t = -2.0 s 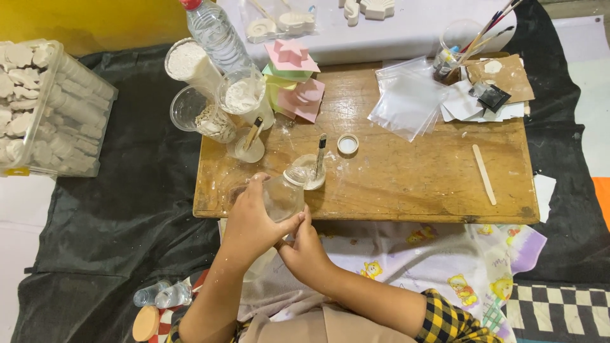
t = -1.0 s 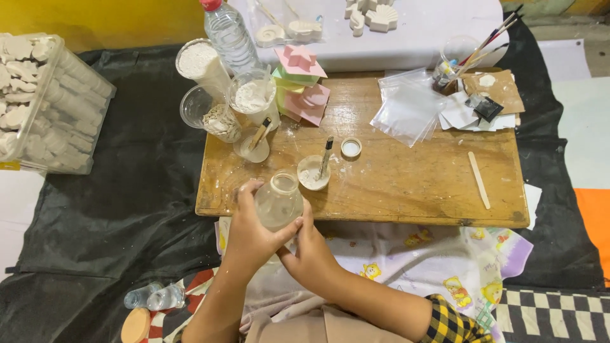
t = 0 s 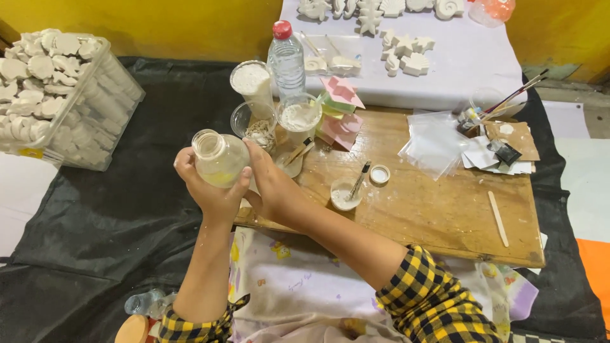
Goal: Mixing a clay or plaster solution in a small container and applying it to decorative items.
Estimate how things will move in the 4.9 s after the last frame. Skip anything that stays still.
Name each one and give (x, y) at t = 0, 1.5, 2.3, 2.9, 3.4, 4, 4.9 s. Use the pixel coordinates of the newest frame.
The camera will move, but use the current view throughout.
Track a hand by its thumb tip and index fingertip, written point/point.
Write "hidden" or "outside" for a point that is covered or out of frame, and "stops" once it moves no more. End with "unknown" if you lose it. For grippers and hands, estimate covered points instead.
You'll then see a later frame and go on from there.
white bottle cap: (379, 174) (207, 134) stops
black-tipped stirring stick: (360, 180) (360, 180) (360, 180) (360, 180) (358, 188) (355, 197) (363, 203)
left hand: (249, 166)/(192, 148) (256, 170)/(197, 145) (253, 167)/(200, 145) (256, 169)/(198, 147) (323, 212)/(281, 183) (362, 216)/(348, 188) (365, 218)/(355, 190)
right hand: (243, 189)/(246, 138) (206, 152)/(207, 118) (205, 151)/(186, 135) (210, 154)/(205, 135) (348, 181)/(350, 165) (366, 192)/(365, 195) (377, 196)/(377, 203)

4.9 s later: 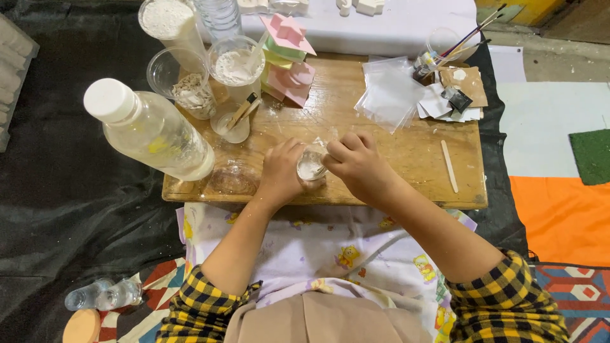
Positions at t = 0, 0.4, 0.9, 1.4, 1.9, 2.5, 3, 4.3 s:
black-tipped stirring stick: (320, 167) (308, 158) (318, 170) (322, 159) (305, 164) (317, 169) (323, 169) (323, 173)
left hand: (323, 181)/(311, 152) (315, 172)/(310, 155) (323, 184)/(306, 157) (311, 189)/(306, 157) (318, 175)/(308, 156) (319, 180)/(306, 157) (317, 186)/(305, 157) (315, 186)/(308, 157)
right hand: (335, 157)/(334, 164) (327, 145)/(327, 154) (331, 159)/(330, 167) (339, 146)/(339, 156) (323, 152)/(324, 165) (331, 161)/(328, 170) (341, 154)/(338, 164) (349, 149)/(345, 166)

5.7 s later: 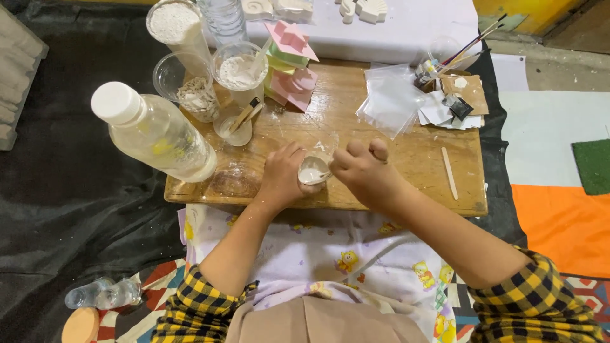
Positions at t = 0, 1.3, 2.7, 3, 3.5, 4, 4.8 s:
black-tipped stirring stick: (325, 174) (320, 177) (319, 177) (315, 157) (315, 166) (315, 175) (311, 165)
right hand: (345, 157)/(344, 172) (339, 165)/(336, 176) (335, 169)/(334, 179) (334, 156)/(330, 164) (319, 168)/(321, 173) (329, 169)/(327, 174) (331, 153)/(331, 164)

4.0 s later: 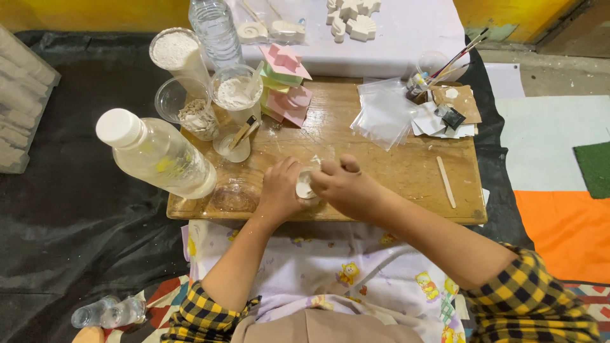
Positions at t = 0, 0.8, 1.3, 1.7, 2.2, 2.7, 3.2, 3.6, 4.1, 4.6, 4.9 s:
black-tipped stirring stick: (312, 189) (308, 179) (308, 183) (321, 186) (323, 176) (318, 174) (310, 167) (314, 182) (318, 165) stops
right hand: (325, 183)/(324, 188) (326, 167)/(327, 178) (323, 172)/(322, 181) (338, 171)/(334, 178) (342, 165)/(336, 175) (336, 163)/(332, 173) (329, 163)/(327, 173) (336, 171)/(329, 179) (258, 90)/(258, 50) (240, 65)/(242, 67) (265, 52)/(256, 66)

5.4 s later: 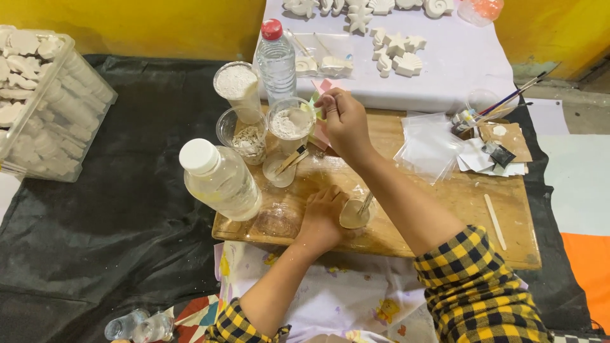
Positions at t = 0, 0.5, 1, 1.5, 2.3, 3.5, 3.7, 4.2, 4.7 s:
black-tipped stirring stick: (366, 203) (366, 203) (366, 203) (366, 203) (366, 203) (365, 204) (372, 218) (369, 221) (369, 208)
translucent plastic spoon: (307, 111) (323, 107) (389, 167) (369, 209) (316, 117) (307, 120) stops
right hand: (328, 94)/(317, 107) (359, 85)/(342, 94) (432, 142)/(414, 154) (383, 214)/(380, 218) (339, 125)/(352, 106) (382, 195)/(379, 203) (388, 205)/(387, 213) (387, 205)/(388, 218) (393, 195)/(388, 210)

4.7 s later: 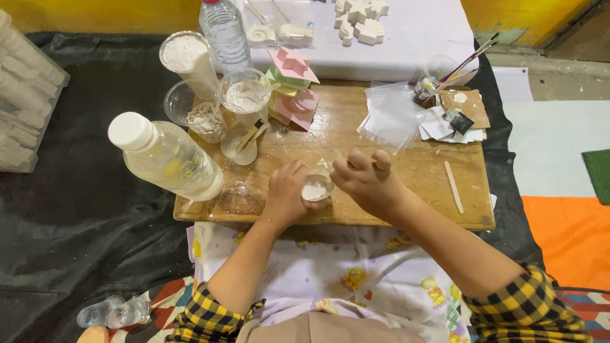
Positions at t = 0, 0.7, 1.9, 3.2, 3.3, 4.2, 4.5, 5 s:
black-tipped stirring stick: (328, 179) (320, 190) (316, 181) (313, 185) (324, 169) (323, 192) (324, 172) (314, 178)
right hand: (353, 165)/(347, 180) (339, 182)/(335, 192) (335, 168)/(337, 181) (338, 167)/(330, 179) (344, 159)/(335, 169) (343, 182)/(336, 189) (343, 168)/(342, 174) (333, 171)/(335, 182)

